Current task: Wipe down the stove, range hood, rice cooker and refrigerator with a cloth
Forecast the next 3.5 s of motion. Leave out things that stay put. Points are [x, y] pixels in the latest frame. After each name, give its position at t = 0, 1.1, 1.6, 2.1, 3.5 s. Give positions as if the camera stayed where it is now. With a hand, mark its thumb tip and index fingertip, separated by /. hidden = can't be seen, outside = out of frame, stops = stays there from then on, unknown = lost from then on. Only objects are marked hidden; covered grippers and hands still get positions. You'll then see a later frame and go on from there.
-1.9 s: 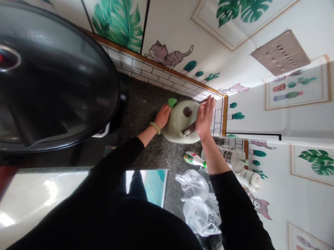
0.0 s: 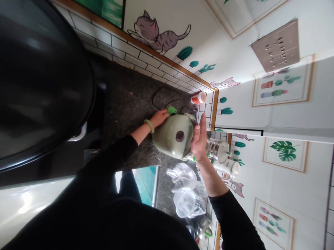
green cloth with black trim: [172, 110] [189, 112] [192, 115] [187, 107] [189, 113]
left hand: [170, 113]/[173, 116] [184, 115]/[185, 117] [185, 117]/[187, 118] [183, 113]/[184, 110] [185, 116]/[189, 115]

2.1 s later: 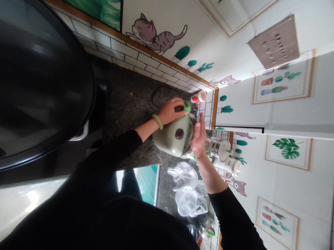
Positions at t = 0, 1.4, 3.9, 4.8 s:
green cloth with black trim: [186, 107] [188, 112] [167, 102] [148, 118]
pale green rice cooker: [174, 135] [174, 135] [176, 127] [176, 122]
left hand: [182, 113]/[183, 110] [184, 115]/[188, 115] [167, 110]/[168, 113] [155, 122]/[158, 122]
right hand: [198, 124]/[202, 111] [197, 124]/[200, 112] [206, 115]/[207, 107] [203, 110]/[203, 97]

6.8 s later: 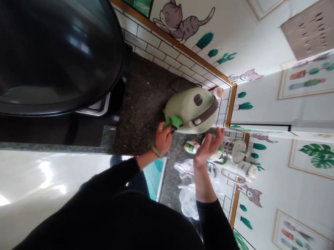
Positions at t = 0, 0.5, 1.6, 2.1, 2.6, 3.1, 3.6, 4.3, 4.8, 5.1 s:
green cloth with black trim: [173, 123] [180, 126] [187, 116] [170, 105] [188, 137] [174, 138] [190, 127] [205, 120] [187, 123] [179, 121]
pale green rice cooker: [191, 110] [189, 110] [191, 107] [194, 105] [189, 106] [194, 106] [197, 106] [195, 96] [190, 98] [191, 100]
left hand: [169, 131]/[176, 127] [176, 132]/[184, 128] [194, 125]/[191, 114] [174, 113]/[175, 109] [187, 132]/[186, 134] [176, 151]/[178, 148] [217, 106]/[224, 90] [209, 95]/[229, 77] [207, 89]/[225, 71] [206, 88]/[226, 75]
right hand: [209, 136]/[217, 127] [216, 98]/[225, 84] [218, 102]/[225, 88] [217, 100]/[227, 86] [222, 99]/[233, 87] [181, 138]/[178, 138] [180, 122]/[187, 114] [201, 112]/[207, 105] [184, 121]/[191, 121] [178, 121]/[185, 121]

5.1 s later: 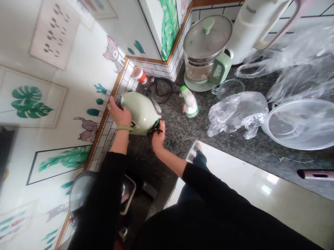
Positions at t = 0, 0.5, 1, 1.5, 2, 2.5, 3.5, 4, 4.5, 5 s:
green cloth with black trim: [156, 128] [157, 120] [160, 124] [159, 129] [149, 118] [146, 119] [155, 125] [158, 127] [152, 119] [153, 109]
pale green rice cooker: [140, 113] [137, 115] [140, 125] [138, 132] [135, 135] [132, 136] [136, 135] [135, 134] [134, 127] [136, 120]
left hand: [124, 109]/[112, 95] [123, 114]/[114, 99] [127, 123]/[119, 109] [127, 132]/[119, 118] [128, 132]/[117, 122] [126, 133]/[122, 125] [124, 136]/[121, 126] [124, 135]/[121, 126] [125, 123]/[118, 119] [125, 116]/[114, 110]
right hand: [155, 130]/[159, 120] [153, 120]/[156, 110] [156, 127]/[157, 117] [156, 130]/[153, 123] [148, 123]/[144, 117] [146, 126]/[139, 118] unknown

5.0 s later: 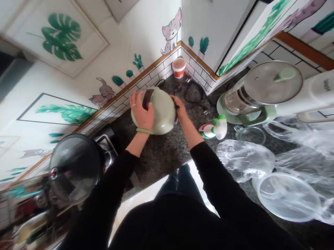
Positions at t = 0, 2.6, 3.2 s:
green cloth with black trim: [176, 110] [137, 161] [188, 215]
pale green rice cooker: [157, 112] [150, 114] [150, 114]
left hand: [149, 103]/[143, 91] [125, 158]/[130, 155] [181, 202]/[184, 197]
right hand: [177, 96]/[168, 94] [144, 150]/[137, 146] [197, 221]/[196, 199]

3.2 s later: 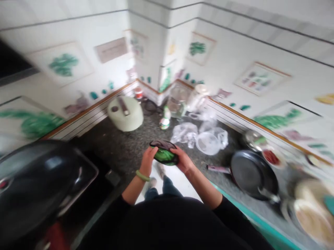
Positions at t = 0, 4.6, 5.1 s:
right hand: [168, 149]/[166, 144] outside outside

